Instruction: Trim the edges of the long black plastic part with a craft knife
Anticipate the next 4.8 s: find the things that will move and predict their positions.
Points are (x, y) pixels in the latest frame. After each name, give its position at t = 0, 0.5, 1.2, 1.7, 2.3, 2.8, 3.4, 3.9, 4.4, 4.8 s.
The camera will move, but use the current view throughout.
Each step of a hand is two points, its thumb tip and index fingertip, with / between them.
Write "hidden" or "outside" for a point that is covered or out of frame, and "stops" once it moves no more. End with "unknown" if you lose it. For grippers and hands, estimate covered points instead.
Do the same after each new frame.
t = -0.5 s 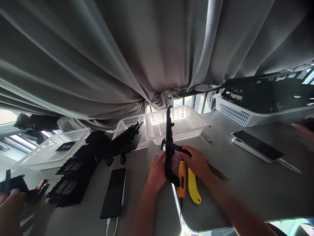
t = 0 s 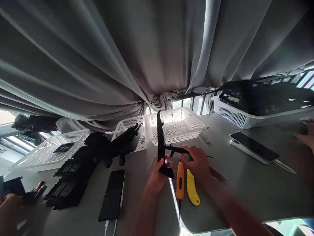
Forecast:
long black plastic part: (161, 144) (163, 145) (163, 145) (163, 145) (160, 145) (161, 151) (154, 174) (154, 181) (157, 179) (157, 179)
black caliper: (183, 151) (178, 152) (177, 153) (177, 153) (191, 146) (187, 153) (188, 155) stops
yellow craft knife: (192, 187) (192, 187) (192, 187) (192, 187) (192, 187) (192, 187) (192, 187) (191, 189) (202, 182) (186, 196)
left hand: (164, 158)/(166, 155) (167, 160)/(168, 155) (168, 160)/(167, 158) (168, 160)/(167, 158) (170, 163)/(169, 156) (171, 165)/(168, 163) (166, 191)/(164, 194) (165, 198)/(164, 203) stops
right hand: (181, 154)/(180, 147) (178, 155)/(175, 148) (178, 156)/(174, 148) (178, 156)/(175, 148) (190, 149)/(191, 147) (189, 152)/(189, 149) (188, 153)/(187, 153) (192, 197)/(187, 177) (206, 199)/(200, 188) (192, 201)/(190, 202)

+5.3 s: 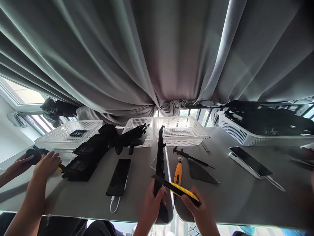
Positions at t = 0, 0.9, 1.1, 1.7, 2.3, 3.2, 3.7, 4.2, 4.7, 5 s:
long black plastic part: (159, 170) (161, 178) (161, 178) (163, 180) (160, 187) (161, 194) (160, 196) (163, 199) stops
yellow craft knife: (182, 191) (186, 188) (187, 187) (188, 184) (185, 193) (193, 189) (193, 187) (192, 189) (195, 184) (197, 184)
left hand: (165, 184)/(164, 190) (163, 187)/(161, 172) (163, 185)/(162, 174) (165, 191)/(164, 178) (163, 184)/(161, 185) (163, 184)/(166, 179) (163, 184)/(167, 184) (169, 186)/(171, 193) stops
right hand: (182, 193)/(192, 204) (189, 189)/(188, 191) (191, 189)/(190, 189) (193, 188)/(192, 188) (185, 194)/(186, 193) (193, 192)/(194, 191) (194, 192)/(195, 191) (194, 191)/(194, 190) (197, 189)/(197, 188) (198, 189)/(198, 188)

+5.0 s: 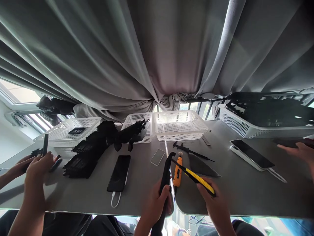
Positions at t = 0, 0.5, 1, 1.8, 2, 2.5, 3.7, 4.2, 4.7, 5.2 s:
yellow craft knife: (197, 178) (195, 183) (190, 183) (188, 186) (189, 188) (187, 190) (192, 189) (192, 189) stops
left hand: (169, 183)/(171, 187) (170, 183)/(169, 189) (169, 182)/(169, 189) (168, 181)/(168, 188) (168, 181)/(167, 189) (166, 180)/(167, 188) (168, 188)/(170, 181) stops
right hand: (198, 183)/(199, 182) (197, 186)/(197, 184) (187, 188)/(185, 183) (188, 190)/(186, 187) (189, 191)/(187, 189) (187, 192)/(190, 193) (192, 186)/(197, 194) stops

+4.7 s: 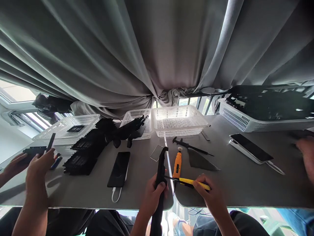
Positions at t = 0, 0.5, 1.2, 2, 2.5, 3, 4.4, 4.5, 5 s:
long black plastic part: (159, 189) (159, 188) (160, 189) (162, 187) (162, 179) stops
yellow craft knife: (191, 182) (191, 181) (191, 181) (194, 176) (196, 177) (196, 178) (192, 181) stops
left hand: (166, 181)/(168, 174) (167, 181)/(169, 175) (168, 182)/(169, 180) (169, 183)/(170, 181) (167, 178)/(168, 182) (168, 177)/(170, 182) (168, 184)/(168, 168) stops
right hand: (193, 180)/(197, 188) (193, 179)/(198, 187) (194, 179)/(198, 187) (195, 177)/(197, 176) (198, 178)/(198, 178) (198, 178)/(198, 179) (194, 178)/(195, 185) stops

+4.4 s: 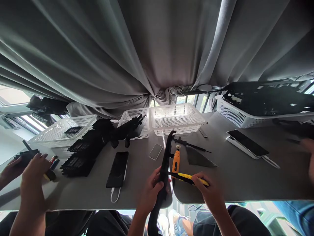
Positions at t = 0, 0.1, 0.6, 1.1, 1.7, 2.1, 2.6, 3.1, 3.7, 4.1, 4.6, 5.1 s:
yellow craft knife: (190, 178) (190, 178) (191, 176) (190, 176) (190, 178) (193, 174) (192, 173) (190, 176) (189, 178) (189, 178) (188, 178) (185, 174)
right hand: (192, 175)/(193, 183) (192, 175)/(193, 183) (193, 174)/(194, 182) (193, 174)/(194, 181) (192, 174)/(194, 182) (193, 174)/(194, 174) (191, 175)/(191, 174) (191, 175)/(190, 175) (189, 178)/(189, 179) (191, 176)/(190, 179) (189, 176)/(189, 180) (186, 175)/(183, 171)

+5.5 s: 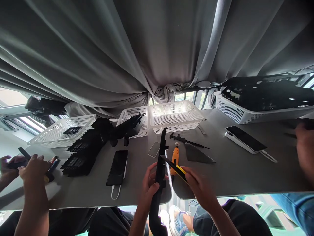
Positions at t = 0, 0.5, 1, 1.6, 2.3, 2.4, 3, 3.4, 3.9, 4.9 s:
long black plastic part: (160, 174) (158, 171) (161, 171) (160, 170) (159, 172) (160, 172) (166, 165) (163, 161) (163, 161) (163, 158)
yellow craft knife: (178, 169) (182, 175) (181, 176) (180, 175) (181, 178) (182, 176) (185, 171) (186, 173) (189, 171) (185, 176)
left hand: (159, 181)/(158, 163) (161, 178)/(154, 162) (165, 177)/(155, 161) (164, 177)/(155, 160) (162, 176)/(158, 161) (161, 177)/(159, 162) (164, 183)/(165, 165) (161, 179)/(162, 161) (161, 177)/(161, 165) (160, 172)/(161, 166)
right hand: (185, 174)/(179, 170) (181, 179)/(178, 173) (179, 180)/(175, 173) (179, 179)/(176, 172) (178, 180)/(175, 173) (179, 179)/(176, 172) (183, 173)/(184, 170) (183, 175)/(188, 176) (185, 172)/(189, 173) (183, 178)/(186, 178)

